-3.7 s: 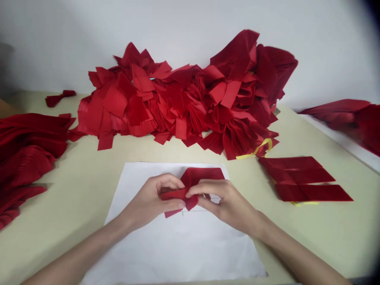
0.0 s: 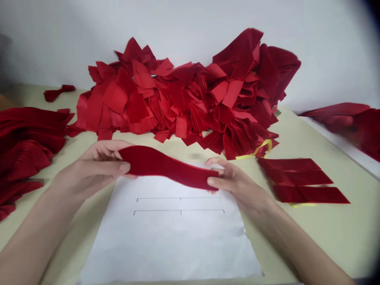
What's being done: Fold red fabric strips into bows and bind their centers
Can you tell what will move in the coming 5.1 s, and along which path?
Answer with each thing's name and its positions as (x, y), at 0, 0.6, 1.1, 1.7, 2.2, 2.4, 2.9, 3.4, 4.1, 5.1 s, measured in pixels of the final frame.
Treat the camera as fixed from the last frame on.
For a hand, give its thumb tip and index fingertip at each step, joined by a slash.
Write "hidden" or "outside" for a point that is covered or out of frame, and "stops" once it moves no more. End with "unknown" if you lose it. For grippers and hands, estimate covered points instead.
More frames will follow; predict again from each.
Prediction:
red fabric strip: (169, 167) (186, 163) (189, 162) (191, 161) (192, 161) (191, 161) (192, 162) (191, 160) (189, 161) (183, 164)
left hand: (130, 166)/(135, 152) (149, 171)/(158, 158) (157, 171)/(166, 159) (160, 169)/(163, 156) (159, 171)/(164, 159) (159, 172)/(165, 159) (158, 169)/(162, 156) (157, 167)/(160, 156) (156, 167)/(161, 156) (152, 169)/(158, 162)
right hand: (210, 179)/(209, 169) (228, 154)/(225, 155) (231, 152)/(228, 151) (233, 150)/(236, 153) (232, 150)/(232, 150) (232, 150)/(232, 149) (234, 151)/(240, 155) (234, 150)/(234, 151) (233, 150)/(237, 160) (223, 156)/(228, 165)

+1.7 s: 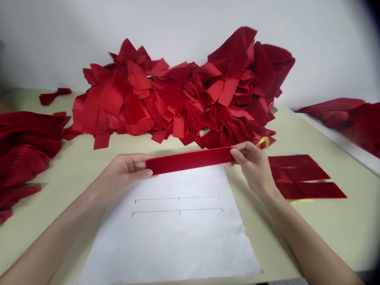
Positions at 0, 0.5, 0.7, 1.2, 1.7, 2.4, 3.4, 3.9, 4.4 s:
red fabric strip: (189, 161) (189, 161) (189, 161) (190, 161) (188, 159) (186, 160) (181, 164) (177, 167) (176, 169)
left hand: (157, 170)/(161, 156) (156, 171)/(161, 159) (157, 173)/(162, 160) (155, 170)/(159, 157) (154, 168)/(158, 157) (154, 168)/(158, 156) (149, 170)/(155, 162) (144, 171)/(153, 160) (141, 171)/(151, 159)
right hand: (230, 148)/(234, 152) (229, 148)/(229, 148) (229, 148)/(229, 148) (231, 149)/(237, 153) (231, 149)/(231, 149) (230, 149)/(234, 158) (220, 155)/(226, 163) (212, 160)/(214, 165) (211, 163)/(212, 167)

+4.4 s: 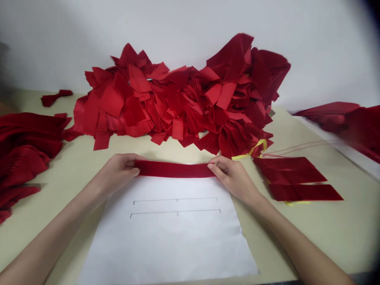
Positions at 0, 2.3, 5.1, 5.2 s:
red fabric strip: (175, 170) (180, 176) (176, 189) (176, 190)
right hand: (209, 164)/(211, 169) (259, 168)/(261, 176) (231, 175)/(222, 179) (217, 185)/(210, 183)

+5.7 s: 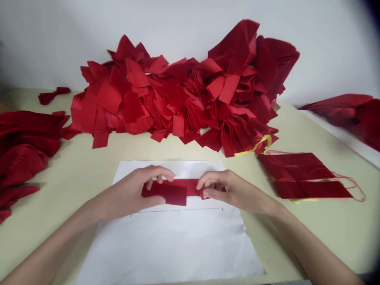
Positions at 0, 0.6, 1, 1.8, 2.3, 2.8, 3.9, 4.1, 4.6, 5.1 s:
left hand: (163, 196)/(172, 182) (154, 186)/(160, 179) (145, 180)/(149, 175) (144, 182)/(146, 179) (142, 183)/(143, 179) (141, 182)/(143, 180) (141, 182)/(143, 179) (141, 183)/(142, 179) (142, 183)/(143, 179) (173, 196)/(175, 195)
right hand: (203, 190)/(199, 193) (183, 207)/(179, 184) (185, 194)/(178, 182) (186, 193)/(178, 185) (185, 193)/(180, 189) (192, 187)/(186, 181) (204, 188)/(201, 188) (204, 182)/(202, 189) (187, 196)/(183, 200) (193, 200)/(186, 194)

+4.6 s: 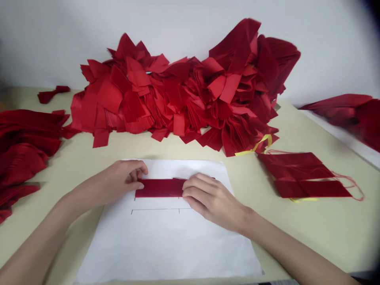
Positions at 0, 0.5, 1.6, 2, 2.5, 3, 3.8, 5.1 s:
left hand: (143, 182)/(144, 179) (174, 196)/(176, 194) (173, 192)/(175, 194) (173, 192)/(176, 195) (171, 189)/(174, 197) (172, 191)/(176, 195) (171, 174)/(176, 181) (173, 182)/(179, 183)
right hand: (188, 196)/(185, 200) (194, 199)/(188, 193) (220, 185)/(217, 188) (219, 185)/(218, 188) (217, 188)/(216, 188) (197, 187)/(193, 188) (189, 196)/(183, 201) (188, 188)/(183, 192)

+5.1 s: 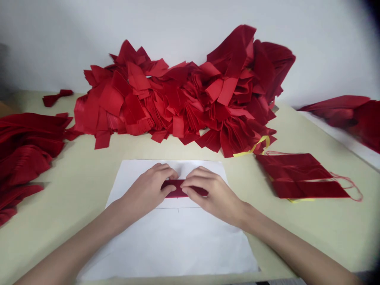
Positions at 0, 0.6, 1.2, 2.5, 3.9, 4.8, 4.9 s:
left hand: (171, 183)/(177, 183) (173, 185)/(173, 186) (171, 185)/(174, 193) (172, 185)/(175, 193) (175, 187)/(179, 192) (173, 178)/(177, 193) (173, 179)/(175, 196)
right hand: (186, 188)/(181, 192) (181, 185)/(180, 189) (182, 184)/(179, 187) (182, 185)/(182, 192) (186, 186)/(179, 189) (185, 184)/(186, 186) (186, 185)/(186, 186)

